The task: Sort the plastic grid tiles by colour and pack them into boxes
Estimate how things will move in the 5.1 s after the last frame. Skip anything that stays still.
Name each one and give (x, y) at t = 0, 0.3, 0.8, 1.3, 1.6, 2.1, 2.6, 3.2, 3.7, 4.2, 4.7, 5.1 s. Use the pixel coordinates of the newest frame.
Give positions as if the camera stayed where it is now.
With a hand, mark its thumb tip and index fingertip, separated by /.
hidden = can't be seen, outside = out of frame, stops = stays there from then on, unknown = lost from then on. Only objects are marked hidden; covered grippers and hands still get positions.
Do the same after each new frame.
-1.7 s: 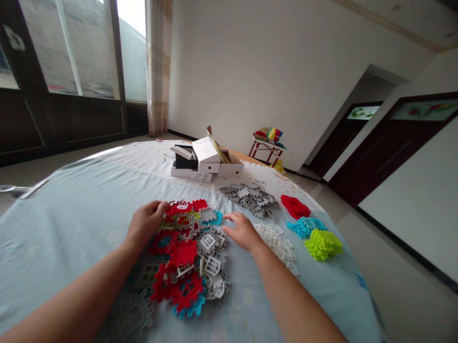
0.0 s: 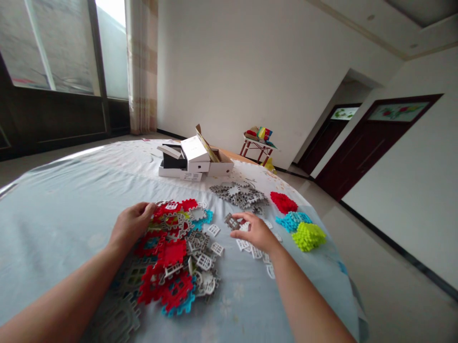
small grey grid tile: (233, 222) (247, 189) hidden hidden hidden hidden hidden hidden hidden hidden hidden hidden
white window tile: (213, 231) (213, 231) (213, 231) (221, 232) (258, 233) hidden hidden hidden hidden hidden hidden hidden
white window tile: (218, 249) (218, 249) (218, 249) (218, 249) (218, 249) (218, 249) (230, 243) (261, 230) hidden hidden hidden hidden
white window tile: (205, 261) (205, 261) (205, 261) (205, 261) (205, 261) (205, 261) (205, 261) (205, 261) (205, 261) (230, 243) (259, 229) hidden
left hand: (156, 206)/(156, 211) (156, 205)/(157, 212) (157, 206)/(157, 211) (157, 206)/(157, 210) (157, 206)/(156, 210) (156, 206)/(156, 211) (156, 206)/(156, 210) (156, 206)/(156, 210) (157, 207)/(157, 211) (156, 206)/(156, 210) (152, 205)/(152, 207) (128, 201)/(134, 202)
right hand: (232, 235)/(232, 217) (245, 196)/(249, 185) (220, 229)/(217, 221) (221, 237)/(216, 220) (257, 238)/(251, 220) (238, 245)/(233, 234) (232, 245)/(228, 242) (262, 232)/(257, 225) (205, 274)/(204, 260) (235, 246)/(228, 244) (262, 233)/(256, 225) (182, 292)/(170, 281)

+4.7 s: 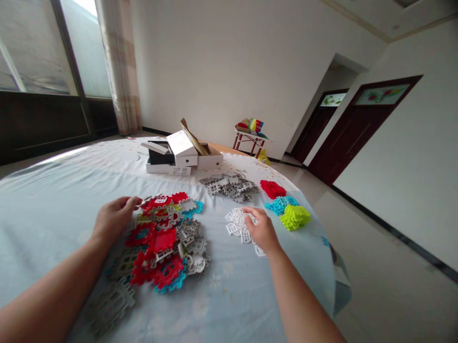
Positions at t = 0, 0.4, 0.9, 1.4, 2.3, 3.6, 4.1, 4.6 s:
grey arched grid tile: (112, 304) (112, 304) (111, 296) (223, 198) hidden hidden hidden hidden
solid red tile: (164, 239) (164, 239) (164, 239) (164, 239) (164, 239) (266, 191) (275, 185) (273, 186)
left hand: (140, 199)/(141, 202) (114, 197)/(122, 198) (119, 198)/(124, 200) (124, 198)/(127, 201) (129, 199)/(133, 202) unknown
right hand: (249, 217)/(243, 209) (170, 271)/(158, 263) (127, 295)/(118, 291) (223, 201)/(223, 196) (183, 242)/(179, 235) (272, 192)/(269, 193) (283, 180)/(281, 182) (258, 184)/(255, 183)

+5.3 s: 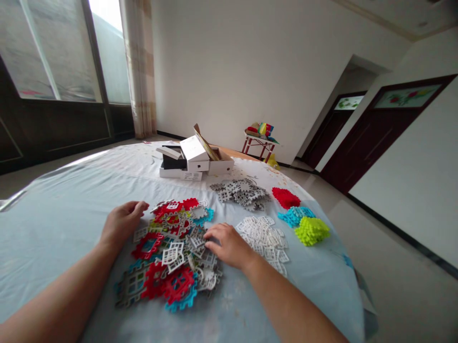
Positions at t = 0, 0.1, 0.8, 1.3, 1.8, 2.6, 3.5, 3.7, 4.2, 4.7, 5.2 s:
grey grid tile: (208, 237) (213, 233) (250, 198) hidden hidden hidden hidden hidden hidden hidden hidden
grey frame tile: hidden hidden (174, 225) (174, 225) (160, 215) (232, 198) hidden hidden hidden hidden hidden
solid light grey tile: (199, 212) (199, 212) (199, 212) (199, 212) (199, 212) (199, 212) (199, 212) (199, 212) (208, 198) (241, 173) hidden
left hand: (146, 204)/(147, 208) (146, 204)/(147, 208) (146, 204)/(147, 208) (148, 205)/(149, 208) (162, 210)/(161, 208) (234, 210)/(236, 199) (188, 199)/(185, 196) (197, 211)/(195, 202) (213, 203)/(207, 196) (248, 177)/(239, 177) (214, 194)/(208, 191)
right hand: (207, 244)/(203, 239) (212, 236)/(207, 234) (250, 192)/(249, 191) (223, 233)/(219, 230) (265, 229)/(260, 228) (292, 217)/(285, 217) (286, 220)/(280, 219) stops

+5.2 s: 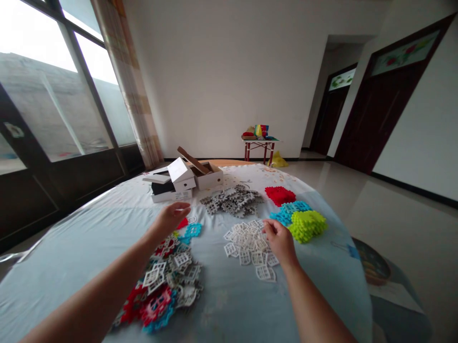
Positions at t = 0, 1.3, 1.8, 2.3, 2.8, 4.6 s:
blue window tile: (193, 230) (208, 224) (206, 233) (206, 224) (287, 194) hidden
left hand: (191, 210)/(190, 208) (202, 219)/(203, 225) (196, 241)/(210, 224) (203, 230)/(207, 221) (287, 201)/(280, 195) (189, 228)/(189, 226)
right hand: (266, 223)/(262, 222) (269, 223)/(265, 222) (269, 222)/(264, 222) (271, 222)/(265, 221) (273, 223)/(268, 223) (275, 230)/(273, 230)

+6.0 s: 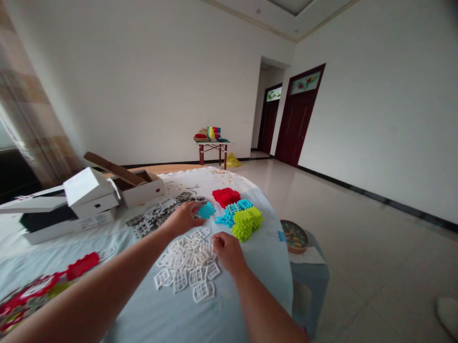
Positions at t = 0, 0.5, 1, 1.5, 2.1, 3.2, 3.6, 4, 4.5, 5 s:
solid blue tile: (206, 211) (229, 207) hidden hidden hidden hidden hidden hidden hidden hidden
grey grid tile: hidden hidden hidden (30, 326) (37, 302) (132, 219) hidden hidden hidden hidden
grey grid tile: hidden hidden hidden hidden hidden hidden hidden hidden (2, 304) (18, 279)
left hand: (204, 221)/(203, 207) (230, 208)/(225, 196) (116, 240)/(119, 239) outside/(2, 312) (53, 293)/(62, 286) (134, 214)/(134, 221) (82, 234)/(84, 238) outside (8, 309)/(13, 297) (8, 297)/(10, 284)

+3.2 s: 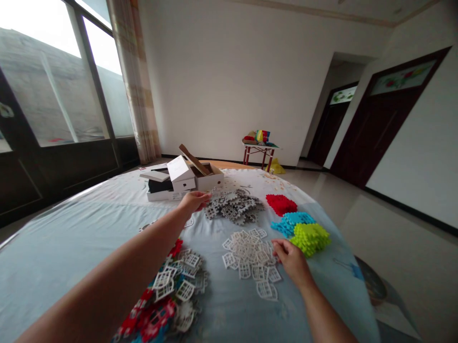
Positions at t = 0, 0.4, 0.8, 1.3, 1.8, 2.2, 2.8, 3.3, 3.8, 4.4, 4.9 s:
grey grid tile: hidden hidden hidden (142, 229) (153, 217) (208, 195) hidden hidden hidden hidden hidden
white window tile: hidden hidden (164, 279) (164, 279) (164, 279) (164, 279) (164, 279) (164, 279) (164, 282) (220, 247) hidden
left hand: (214, 196)/(210, 201) (183, 200)/(181, 203) (143, 227)/(143, 226) (145, 234)/(145, 227) (150, 226)/(148, 219) (210, 200)/(207, 194) (150, 215)/(152, 215) (145, 230)/(149, 227) stops
right hand: (275, 243)/(271, 243) (274, 242)/(271, 244) (275, 245)/(273, 245) (275, 246)/(274, 245) (274, 245)/(273, 245) (274, 244)/(272, 244) (276, 245)/(274, 244) (224, 261)/(219, 257) (163, 296)/(159, 286) (219, 255)/(215, 252) (218, 262)/(214, 258)

